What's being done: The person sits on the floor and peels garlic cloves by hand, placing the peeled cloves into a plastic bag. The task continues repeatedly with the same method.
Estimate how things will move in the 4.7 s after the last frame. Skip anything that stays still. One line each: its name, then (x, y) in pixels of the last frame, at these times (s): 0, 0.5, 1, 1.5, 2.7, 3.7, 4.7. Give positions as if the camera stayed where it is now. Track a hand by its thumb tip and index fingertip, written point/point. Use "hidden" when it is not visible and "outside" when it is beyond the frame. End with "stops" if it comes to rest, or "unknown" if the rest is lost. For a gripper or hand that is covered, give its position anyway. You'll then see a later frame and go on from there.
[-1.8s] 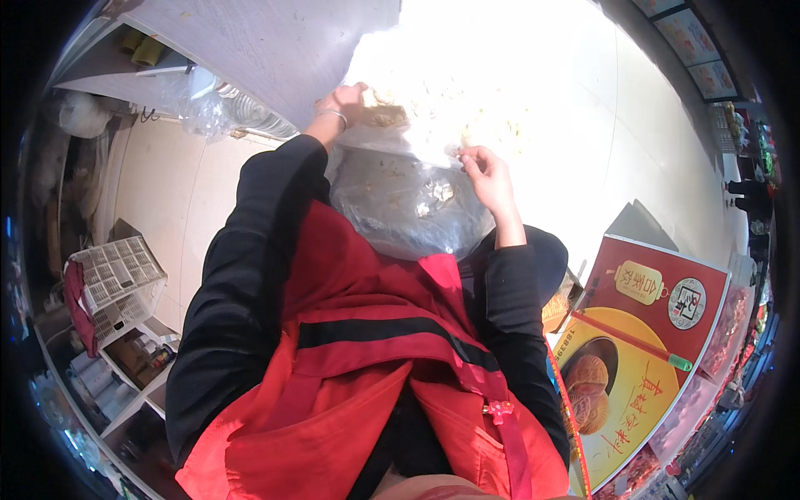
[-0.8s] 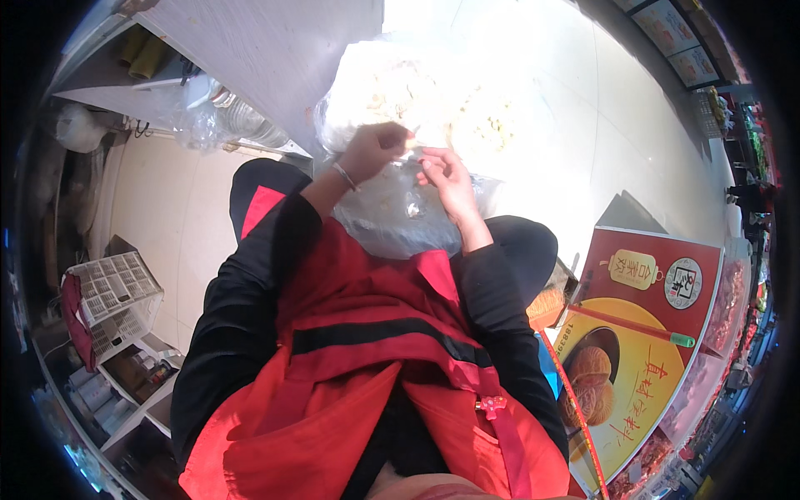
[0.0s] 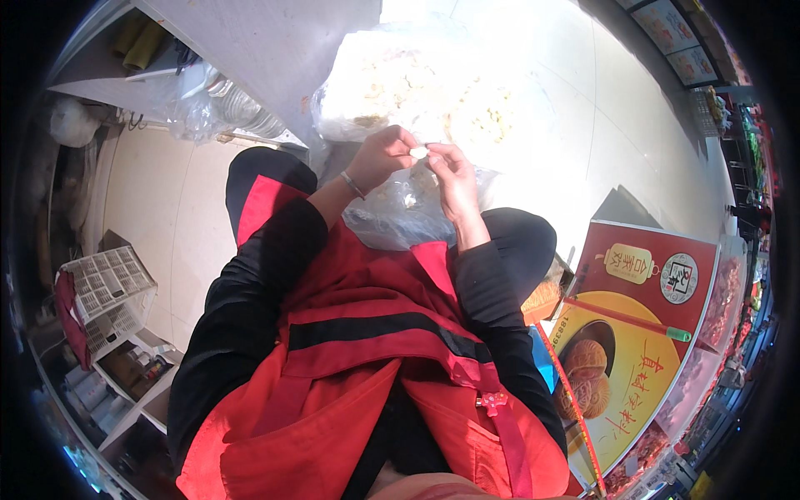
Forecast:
garlic clove: (419, 152) (423, 157) (481, 135) hidden hidden hidden hidden
left hand: (414, 160)/(416, 149) (415, 154)/(421, 152) (357, 85)/(359, 78) (366, 105)/(362, 102) (408, 161)/(404, 168) (417, 155)/(417, 152) (423, 163)/(417, 177)
right hand: (430, 157)/(430, 145) (423, 161)/(423, 149) (493, 133)/(499, 122) (434, 154)/(431, 149) (415, 159)/(416, 163) (434, 156)/(429, 151) (437, 153)/(435, 164)

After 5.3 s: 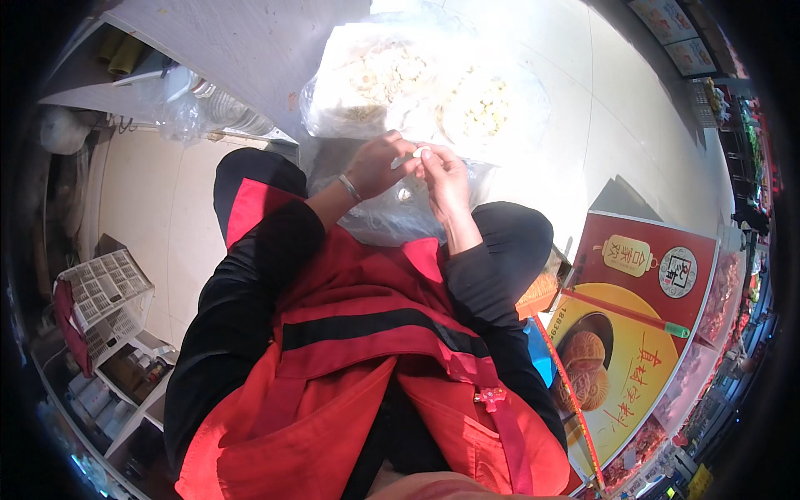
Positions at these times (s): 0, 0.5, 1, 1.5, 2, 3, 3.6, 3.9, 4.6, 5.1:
garlic clove: hidden hidden hidden hidden hidden hidden hidden hidden (371, 88) (411, 141)
left hand: (414, 160)/(414, 152) (415, 157)/(415, 150) (414, 156)/(412, 152) (411, 155)/(415, 151) (413, 156)/(414, 151) (365, 100)/(359, 83) (366, 99)/(360, 87) (372, 88)/(363, 78) (367, 76)/(380, 80) (413, 143)/(422, 145)
right hand: (426, 150)/(417, 146) (416, 159)/(419, 149) (414, 159)/(418, 153) (413, 159)/(416, 152) (417, 160)/(420, 147) (442, 135)/(443, 129) (434, 138)/(431, 134) (419, 145)/(415, 142) (417, 145)/(414, 141) (424, 139)/(423, 133)

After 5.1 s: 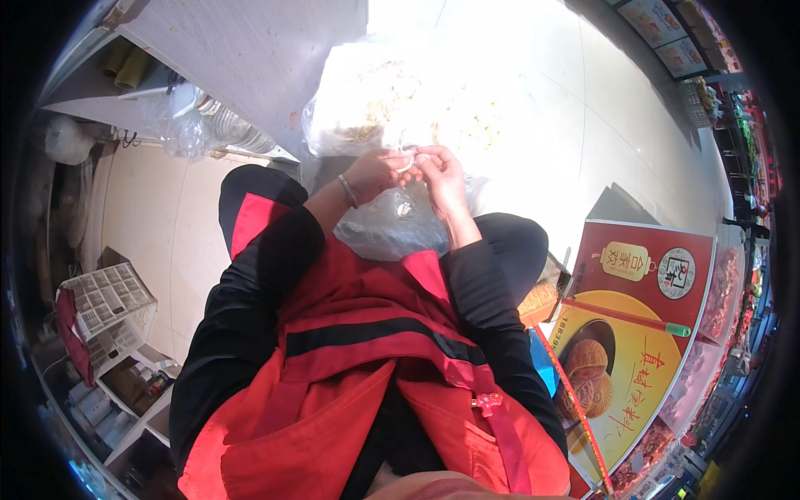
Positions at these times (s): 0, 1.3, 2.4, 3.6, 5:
garlic clove: (408, 157) (416, 165) (419, 165) (418, 176) (418, 177)
left hand: (410, 159)/(418, 161) (412, 169)/(410, 170) (409, 166)/(414, 166) (409, 176)/(413, 171) (405, 177)/(407, 174)
right hand: (420, 155)/(419, 149) (425, 165)/(414, 162) (429, 161)/(423, 169) (425, 170)/(407, 171) (420, 172)/(415, 171)

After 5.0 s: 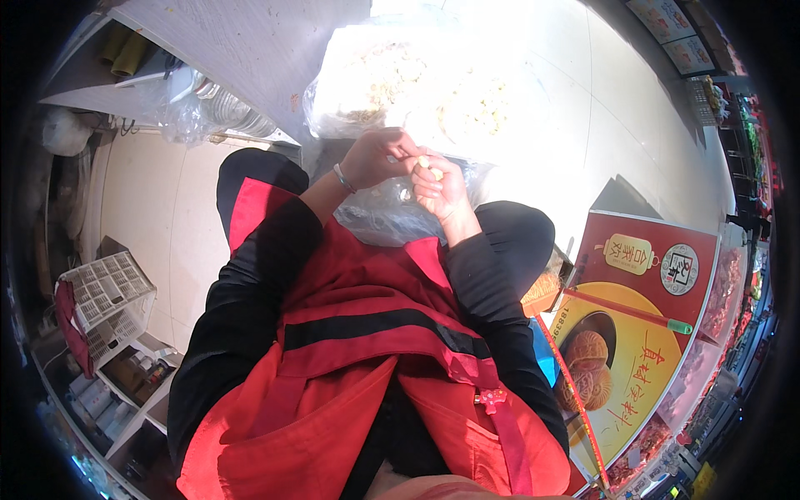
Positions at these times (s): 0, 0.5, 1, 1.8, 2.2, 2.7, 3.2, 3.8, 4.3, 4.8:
garlic clove: (422, 161) (422, 161) (419, 158) (412, 148) (413, 153) (419, 155) (418, 148) (421, 151) (425, 147) (418, 164)
left hand: (410, 160)/(412, 157) (411, 160)/(411, 157) (402, 159)/(403, 156) (408, 152)/(404, 144) (409, 140)/(403, 155) (410, 150)/(399, 168) (406, 147)/(399, 150) (414, 154)/(419, 150) (408, 152)/(414, 146) (410, 160)/(416, 155)

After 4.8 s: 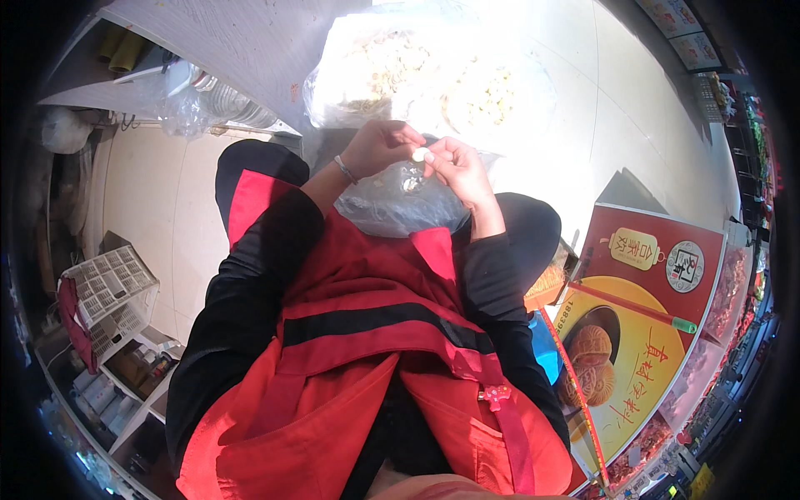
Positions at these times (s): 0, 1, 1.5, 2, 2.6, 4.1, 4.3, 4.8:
garlic clove: (421, 154) (420, 157) (422, 155) (423, 158) (422, 159) (450, 126) hidden hidden
left hand: (413, 150)/(419, 145) (416, 155)/(421, 151) (414, 156)/(419, 149) (414, 156)/(419, 155) (415, 157)/(418, 155) (412, 157)/(415, 149) (422, 164)/(424, 149) (421, 153)/(415, 145)
right hand: (425, 154)/(426, 156) (422, 156)/(424, 158) (423, 156)/(427, 160) (425, 159)/(426, 163) (425, 159)/(426, 164) (469, 130)/(463, 122) (433, 140)/(418, 133) (428, 142)/(417, 136)

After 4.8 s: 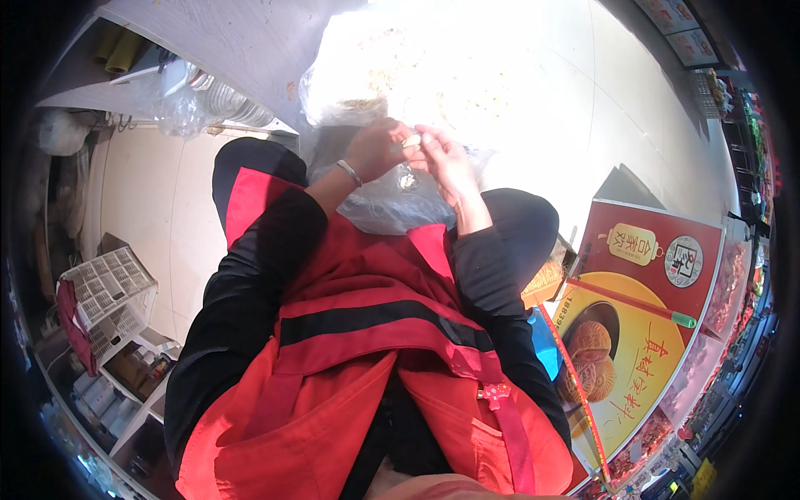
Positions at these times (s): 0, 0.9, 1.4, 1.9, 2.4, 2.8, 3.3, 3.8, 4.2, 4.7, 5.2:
garlic clove: (412, 140) (425, 139) (427, 140) (422, 144) (415, 135) (428, 134) (416, 144) (414, 146) (423, 140) (418, 142) (414, 143)
left hand: (418, 149)/(412, 142) (413, 141)/(419, 136) (413, 145)/(415, 142) (414, 147)/(412, 147) (406, 139)/(401, 142) (396, 143)/(392, 140) (410, 143)/(410, 139) (408, 143)/(408, 143) (397, 135)/(399, 136) (412, 145)/(420, 133) (410, 142)/(412, 137)

